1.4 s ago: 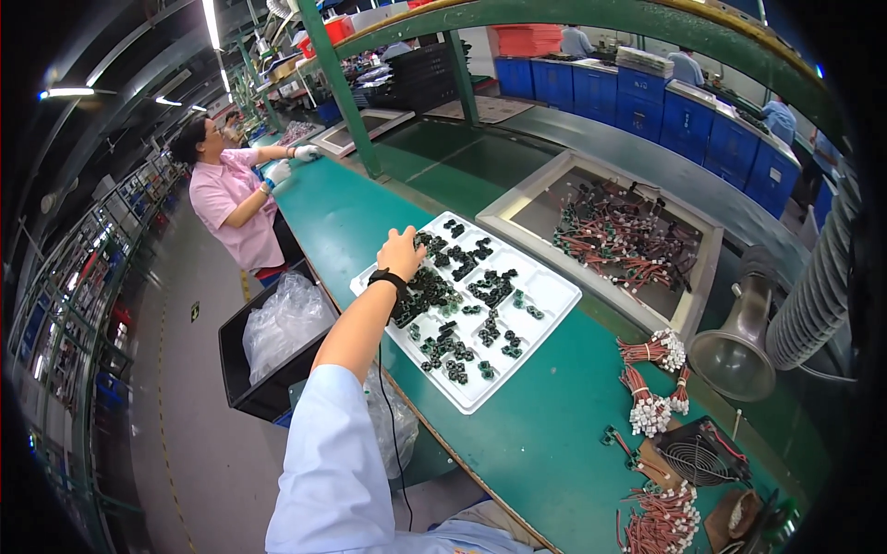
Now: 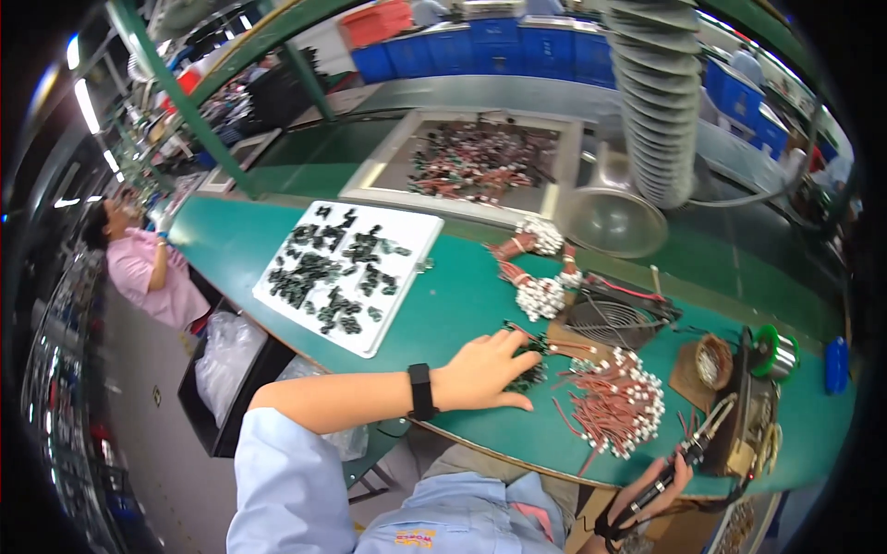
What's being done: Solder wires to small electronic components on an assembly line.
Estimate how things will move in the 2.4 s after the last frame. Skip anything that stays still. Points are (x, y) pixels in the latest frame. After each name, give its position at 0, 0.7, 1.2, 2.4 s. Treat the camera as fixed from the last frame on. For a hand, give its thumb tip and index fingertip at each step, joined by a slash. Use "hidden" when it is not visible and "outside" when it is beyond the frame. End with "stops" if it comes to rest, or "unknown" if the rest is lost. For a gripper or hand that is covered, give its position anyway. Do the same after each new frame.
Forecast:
handful of small green and black circuit boards: (527, 363) (513, 377) stops
left hand: (525, 395)/(535, 357) (413, 310)/(408, 284) (294, 272)/(281, 273) (303, 268)/(297, 266)
right hand: (662, 462)/(677, 454) (666, 456)/(682, 453) (666, 454)/(688, 451) (673, 440)/(693, 435)

